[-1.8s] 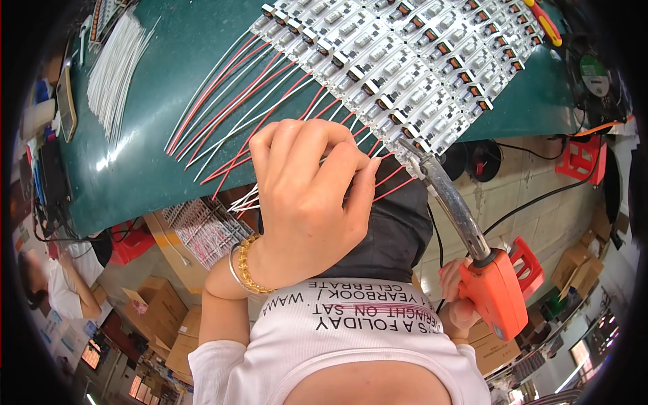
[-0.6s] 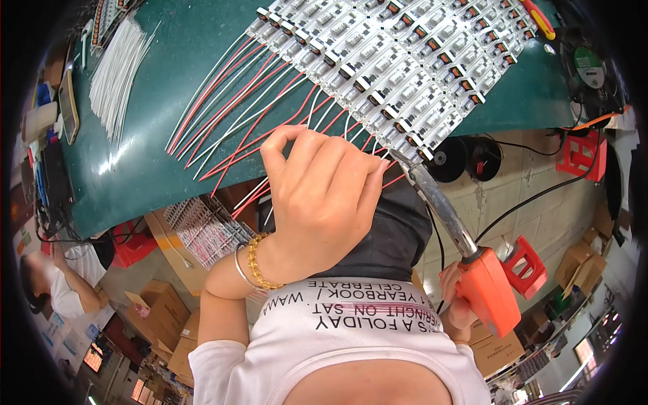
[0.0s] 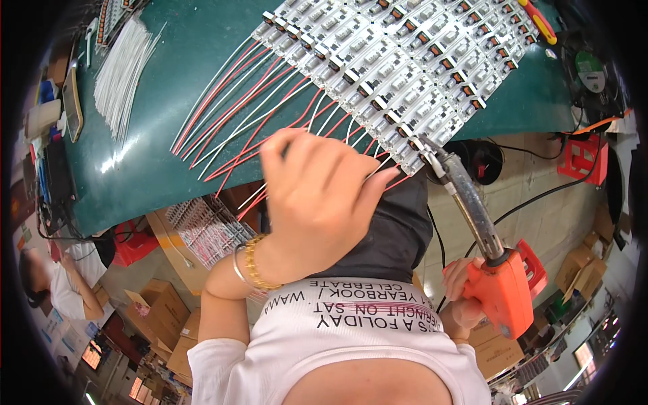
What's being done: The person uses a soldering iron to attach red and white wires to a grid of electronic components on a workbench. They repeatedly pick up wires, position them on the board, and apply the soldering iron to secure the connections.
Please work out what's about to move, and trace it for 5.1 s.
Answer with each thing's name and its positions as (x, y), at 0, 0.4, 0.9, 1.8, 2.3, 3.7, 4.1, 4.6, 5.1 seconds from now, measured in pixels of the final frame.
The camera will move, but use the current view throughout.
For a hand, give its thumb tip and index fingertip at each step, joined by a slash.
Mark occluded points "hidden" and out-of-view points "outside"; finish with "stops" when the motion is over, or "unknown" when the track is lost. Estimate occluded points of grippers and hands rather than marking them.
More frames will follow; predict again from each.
orange soldering gun: (496, 267) (513, 254) (514, 264) (486, 281) (492, 286) (495, 66) (499, 65) (527, 74) (530, 81)
white wire: hidden (139, 65) (324, 176) (360, 197) (362, 197) (289, 31) (286, 32) (254, 49) (254, 49)
small bunch of white wires: hidden hidden hidden hidden hidden hidden hidden (135, 53) (138, 23)
left hand: (354, 160)/(354, 161) (137, 61)/(132, 62) (294, 168)/(290, 164) (366, 189)/(366, 195) (365, 189)/(367, 194) (298, 11)/(285, 12) (297, 12)/(285, 13) (139, 57)/(133, 57) (140, 29)/(140, 30)
right hand: (463, 316)/(474, 247) (481, 304)/(487, 235) (485, 318)/(488, 247) (454, 320)/(454, 295) (450, 334)/(460, 294) (501, 146)/(502, 104) (514, 151)/(500, 99) (534, 162)/(504, 101) (537, 172)/(505, 106)

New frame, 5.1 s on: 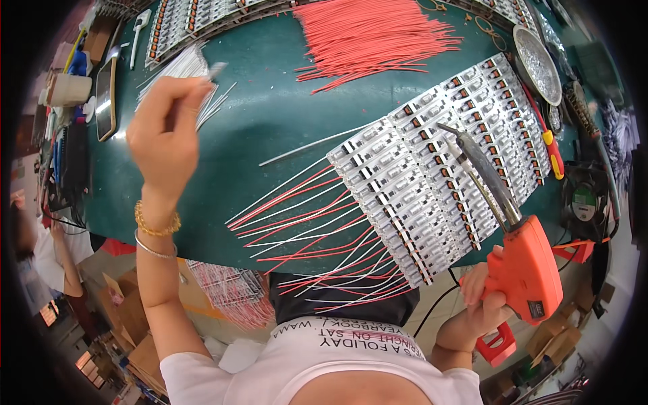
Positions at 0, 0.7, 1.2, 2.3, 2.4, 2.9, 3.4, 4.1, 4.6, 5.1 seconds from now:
orange soldering gun: (519, 233) (499, 221) (503, 228) (495, 239) (494, 242) (498, 247) (493, 256) (495, 265) (496, 271) (479, 273)
small bunch of white wires: (206, 78) (323, 147) (324, 147) (335, 161) (334, 161) (335, 163) (342, 173) (343, 174) (349, 185) (348, 186)
left hand: (207, 86)/(206, 86) (377, 134)/(361, 136) (378, 136)/(365, 138) (386, 150)/(376, 158) (384, 150)/(375, 158) (381, 147)/(373, 153) (389, 162)/(383, 171) (390, 163)/(383, 168) (395, 175)/(392, 181) (396, 175)/(392, 183)
right hand: (495, 304)/(496, 240) (482, 291)/(484, 239) (490, 301)/(483, 249) (470, 293)/(480, 259) (460, 289)/(472, 265) (481, 314)/(488, 252) (471, 318)/(472, 264) (465, 309)/(454, 312) (477, 327)/(475, 268) (449, 311)/(450, 313)

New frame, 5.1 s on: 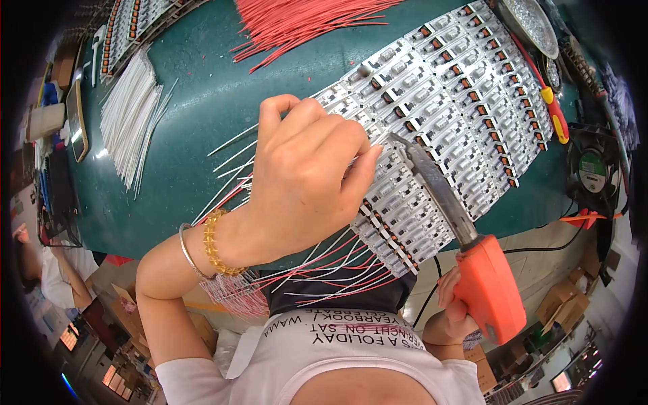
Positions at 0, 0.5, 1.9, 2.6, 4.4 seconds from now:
orange soldering gun: (478, 253) (495, 257) (498, 268) (476, 263) (489, 269)
small bunch of white wires: (308, 168) (306, 161) (313, 171) (327, 183) (327, 185)
left hand: (365, 149)/(358, 159) (364, 142)/(358, 149) (375, 153)/(374, 163) (383, 164)/(380, 178) (386, 167)/(381, 179)
right hand: (444, 298)/(447, 298) (463, 321)/(470, 259) (461, 328)/(471, 258) (446, 303)/(439, 300) (455, 318)/(444, 303)

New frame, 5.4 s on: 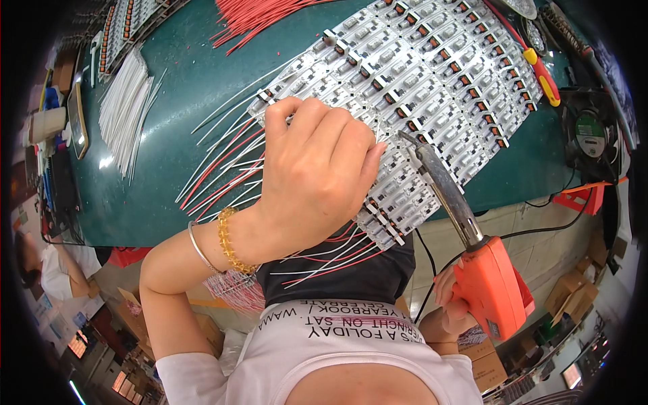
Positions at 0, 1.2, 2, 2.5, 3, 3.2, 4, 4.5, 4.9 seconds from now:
orange soldering gun: (483, 254) (490, 265) (516, 253) (517, 251) (515, 278) (500, 284) (496, 276) (504, 280) (481, 276)
small bunch of white wires: (315, 167) (333, 170) (304, 162) (304, 162) hidden hidden hidden hidden hidden
small bunch of white wires: hidden hidden hidden (126, 107) (318, 189) (334, 207) (334, 206) (338, 216) (342, 214)
left hand: (366, 145)/(362, 149) (382, 157)/(377, 159) (138, 107)/(135, 105) (133, 112)/(130, 108) (346, 174)/(334, 178) (384, 183)/(376, 182) (379, 178)/(374, 178) (382, 186)/(382, 194) (385, 188)/(388, 197)
right hand: (447, 313)/(441, 299) (454, 322)/(458, 274) (482, 313)/(485, 244) (484, 310)/(486, 244) (477, 336)/(484, 265) (469, 342)/(477, 270) (461, 335)/(465, 265) (470, 336)/(477, 269) (452, 328)/(452, 290)

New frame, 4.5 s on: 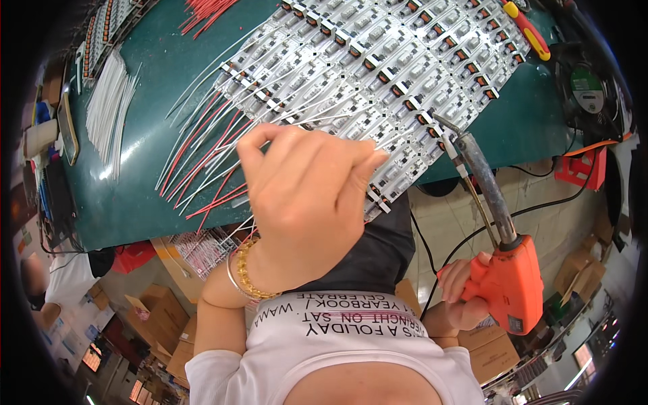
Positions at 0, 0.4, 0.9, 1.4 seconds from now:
orange soldering gun: (511, 253) (486, 251) (495, 258) (499, 266)
small bunch of white wires: (316, 184) (322, 184) (320, 186) (331, 194)
left hand: (363, 149)/(362, 157) (367, 153)/(370, 161) (369, 150)/(370, 159) (379, 159)/(380, 170)
right hand: (477, 318)/(480, 243) (457, 310)/(455, 269) (462, 325)/(468, 245) (467, 326)/(475, 253)

